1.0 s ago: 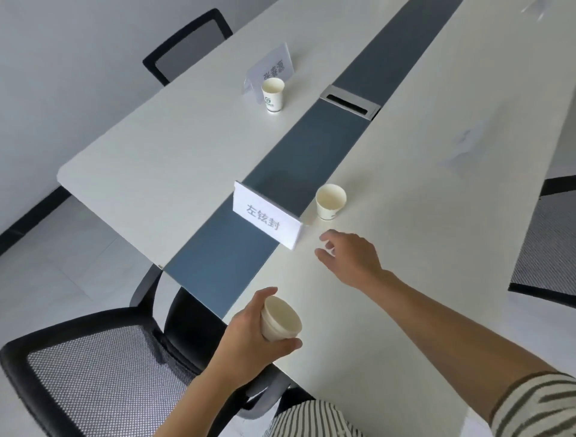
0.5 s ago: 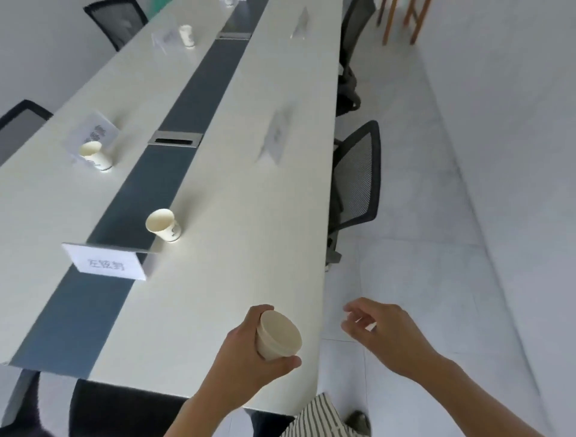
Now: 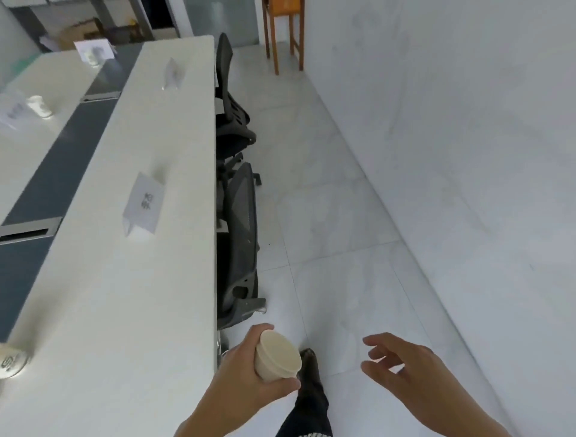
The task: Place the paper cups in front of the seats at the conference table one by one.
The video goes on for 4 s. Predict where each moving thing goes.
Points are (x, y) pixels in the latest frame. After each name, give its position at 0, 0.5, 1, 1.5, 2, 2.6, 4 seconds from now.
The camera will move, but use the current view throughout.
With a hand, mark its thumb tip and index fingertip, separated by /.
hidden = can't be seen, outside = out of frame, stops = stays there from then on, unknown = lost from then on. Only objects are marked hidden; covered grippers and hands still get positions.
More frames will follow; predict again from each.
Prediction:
white paper cup: (279, 353) (327, 176) (316, 100) (254, 80) (211, 82) (143, 101) (95, 178)
white paper cup: (274, 360) (324, 173) (315, 94) (251, 72) (207, 76) (177, 101) (145, 167)
folded name card marked 李杰: (144, 205) (144, 205) (144, 205) (144, 205) (144, 205) (144, 205) (128, 188)
left hand: (303, 388)/(280, 332) (339, 184)/(325, 156) (330, 100)/(312, 85) (267, 79)/(249, 59) (220, 75)/(198, 67) (186, 94)/(163, 105) (153, 159)/(129, 172)
right hand: (360, 369)/(361, 351) (371, 178)/(370, 171) (344, 96)/(341, 96) (258, 72)/(260, 74) (210, 77)/(212, 75) (140, 88)/(142, 86) (142, 189)/(135, 196)

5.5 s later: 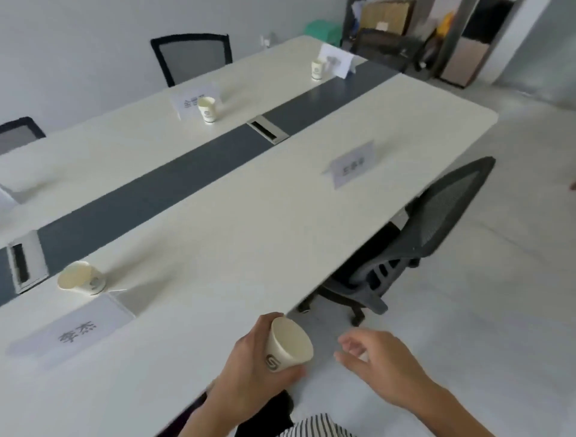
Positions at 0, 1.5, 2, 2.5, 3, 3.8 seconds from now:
white paper cup: (287, 345) outside outside (480, 75) (381, 86) (341, 116)
left hand: (306, 370)/(288, 321) outside (544, 104)/(525, 101) (483, 90)/(461, 94) (464, 108)/(443, 120) (409, 131)/(394, 140)
right hand: (334, 352)/(334, 339) outside outside (484, 71)/(496, 66) (384, 79)/(387, 81) (342, 113)/(351, 108)

